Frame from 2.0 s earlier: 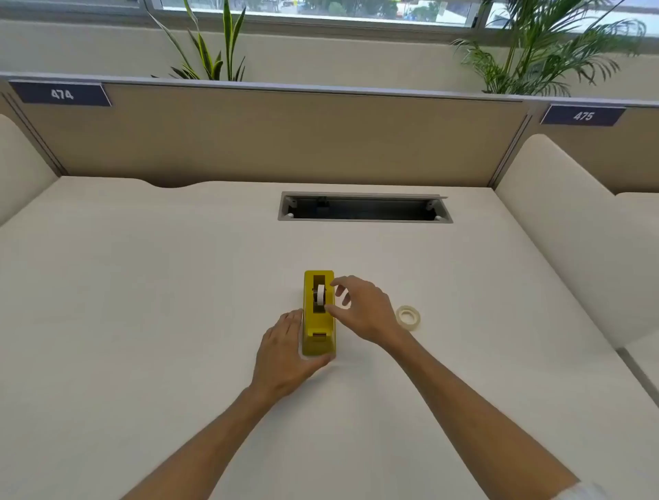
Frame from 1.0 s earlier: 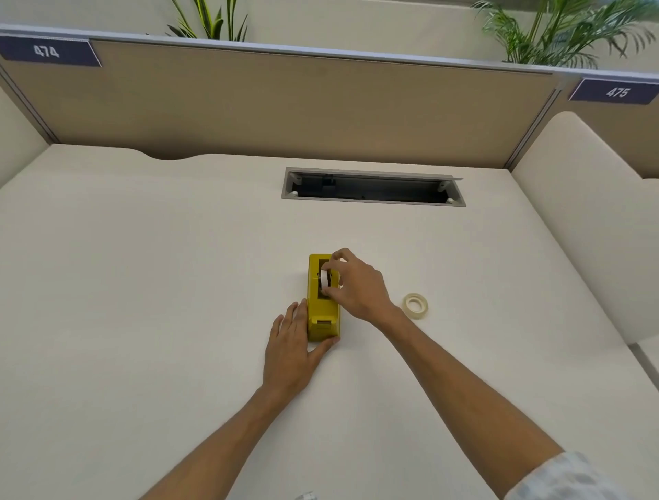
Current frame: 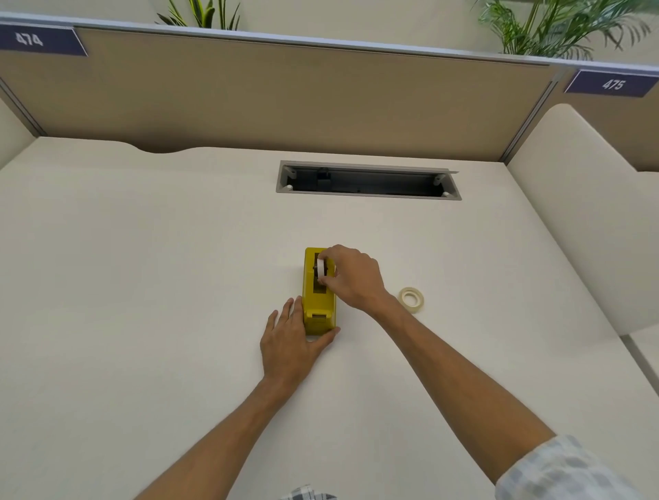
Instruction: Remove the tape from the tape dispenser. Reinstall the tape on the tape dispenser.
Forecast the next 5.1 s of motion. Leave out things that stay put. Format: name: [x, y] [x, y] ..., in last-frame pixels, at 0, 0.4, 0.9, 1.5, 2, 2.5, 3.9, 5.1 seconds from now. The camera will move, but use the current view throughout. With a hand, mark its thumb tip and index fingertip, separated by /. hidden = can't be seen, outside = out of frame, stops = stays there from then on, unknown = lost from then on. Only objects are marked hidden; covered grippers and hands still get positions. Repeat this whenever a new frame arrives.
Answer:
white tape roll: [321, 269] [323, 263] [321, 275] [327, 293] [367, 291] [366, 300] hidden [362, 301]
black tape spindle: [317, 269] [317, 262] [311, 275] [309, 291] [311, 286] [313, 289] [330, 299] [329, 297]
cream tape roll: [411, 299] [411, 299] [411, 299] [411, 299] [411, 299] [411, 299] [411, 299] [384, 284]
left hand: [338, 328]/[297, 299] [326, 336]/[300, 300] [304, 290]/[297, 261] [305, 299]/[310, 282] [311, 296]/[316, 272] [312, 298]/[314, 277] [323, 299]/[328, 286] [323, 300]/[326, 286]
right hand: [320, 275]/[320, 258] [321, 273]/[323, 249] [317, 289]/[319, 265] [321, 308]/[330, 280] [361, 300]/[372, 272] [361, 306]/[377, 277] [341, 298]/[337, 291] [379, 294]/[388, 272]

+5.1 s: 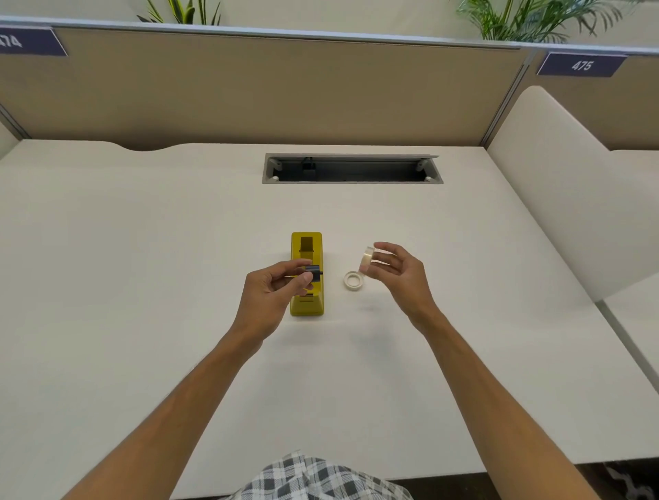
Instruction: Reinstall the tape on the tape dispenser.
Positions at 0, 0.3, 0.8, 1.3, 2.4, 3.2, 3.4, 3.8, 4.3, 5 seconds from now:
black tape spindle: [313, 272] [317, 271] [319, 269] [319, 273] [320, 272] [316, 270] [314, 268] [310, 254] [302, 248] [303, 248]
cream tape roll: [367, 260] [343, 268] [327, 271] [322, 273] [326, 271] [321, 269] [318, 266] [313, 250] [304, 245] [304, 245]
left hand: [307, 276]/[310, 262] [312, 275]/[314, 258] [316, 279]/[316, 259] [313, 280]/[318, 260] [329, 292]/[319, 251] [324, 284]/[319, 252] [320, 282]/[317, 249] [314, 281]/[294, 246] [307, 310]/[286, 274] [303, 313]/[288, 281]
right hand: [362, 270]/[370, 249] [339, 282]/[344, 251] [328, 275]/[326, 253] [324, 279]/[324, 256] [318, 269]/[325, 273] [317, 268]/[328, 271] [313, 267]/[323, 273] [312, 251]/[319, 258] [300, 247]/[312, 257] [302, 247]/[316, 256]

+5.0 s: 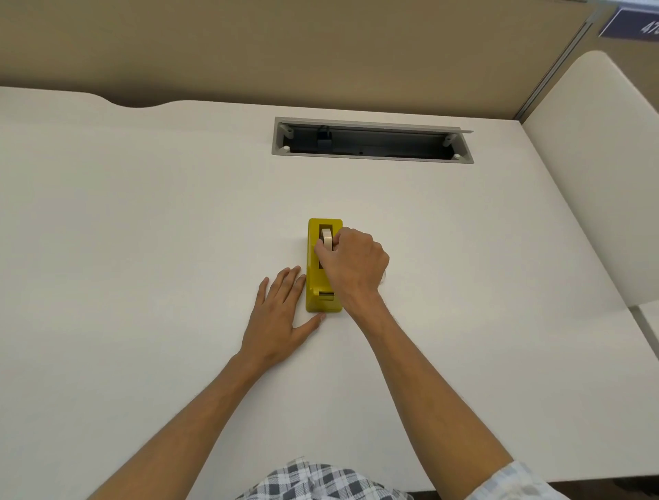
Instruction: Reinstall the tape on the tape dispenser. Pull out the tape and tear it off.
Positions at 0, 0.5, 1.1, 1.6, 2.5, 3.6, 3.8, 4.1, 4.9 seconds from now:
left hand: [321, 311]/[303, 272] [320, 311]/[303, 273] [320, 312]/[302, 269] [322, 311]/[303, 270] [301, 309]/[303, 271] [333, 256]/[328, 228] [333, 250]/[324, 220] [333, 255]/[329, 229] [335, 258]/[329, 233]
right hand: [323, 237]/[337, 248] [320, 242]/[326, 229] [323, 254]/[325, 229] [325, 260]/[325, 233] [323, 243]/[331, 227] [334, 246]/[340, 237] [332, 245]/[341, 233] stops

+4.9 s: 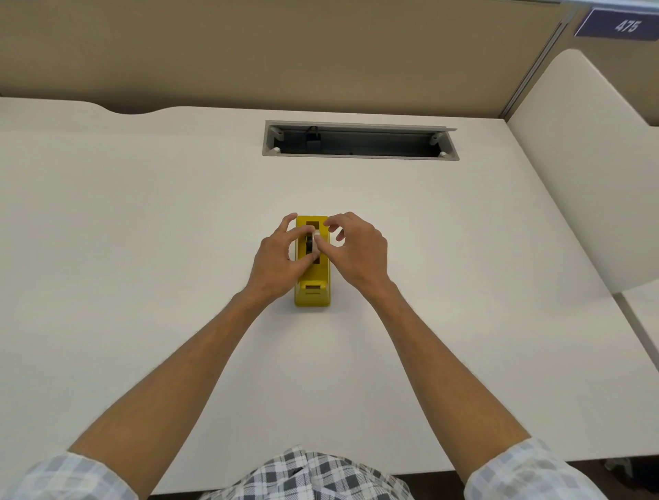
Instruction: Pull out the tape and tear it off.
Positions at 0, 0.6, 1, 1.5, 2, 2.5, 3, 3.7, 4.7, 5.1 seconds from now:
right hand: [316, 232]/[325, 226] [318, 231]/[325, 226] [320, 232]/[320, 232] [320, 234]/[315, 233] [320, 237]/[314, 236] [319, 234]/[319, 237] stops

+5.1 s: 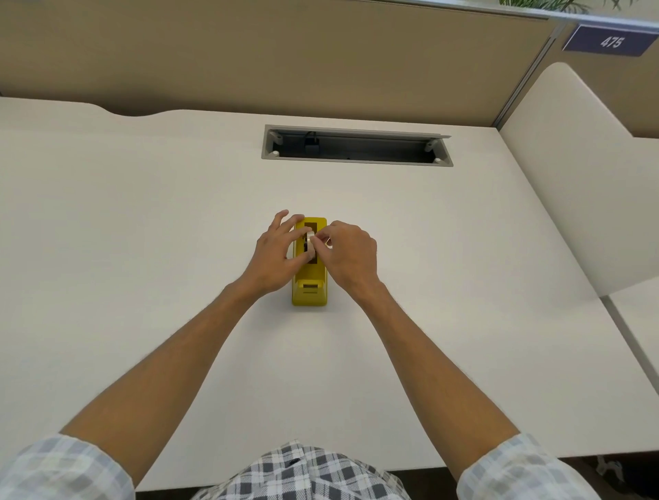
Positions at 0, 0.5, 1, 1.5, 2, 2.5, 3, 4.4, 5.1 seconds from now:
right hand: [316, 232]/[318, 238] [315, 233]/[316, 241] [314, 233]/[312, 234] [314, 240]/[311, 242] [313, 239]/[306, 238] [317, 240]/[314, 242] [314, 240]/[311, 238] [317, 240]/[316, 240] [318, 248]/[319, 251]

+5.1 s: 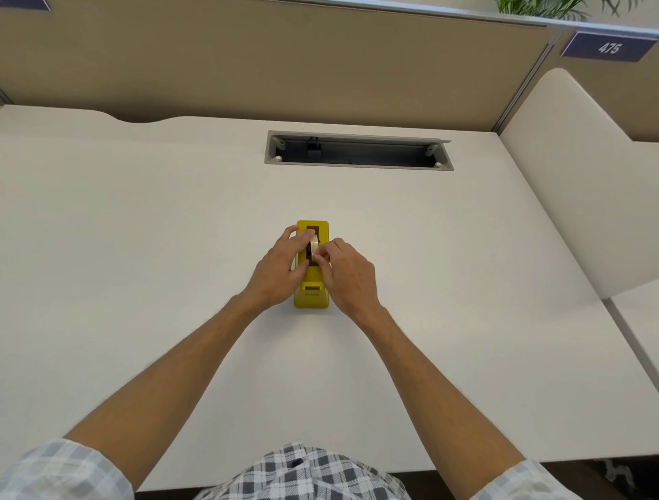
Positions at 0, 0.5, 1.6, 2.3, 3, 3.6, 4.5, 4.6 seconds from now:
left hand: [307, 257]/[310, 229] [306, 258]/[306, 231] [295, 260]/[303, 234] [303, 260]/[306, 233] [302, 253]/[299, 253] [316, 262]/[300, 246] [314, 253]/[310, 257] [317, 262]/[311, 270]
right hand: [320, 251]/[321, 253] [319, 260]/[320, 262] [317, 282]/[317, 284] [320, 286]/[320, 290] [315, 286]/[316, 288] stops

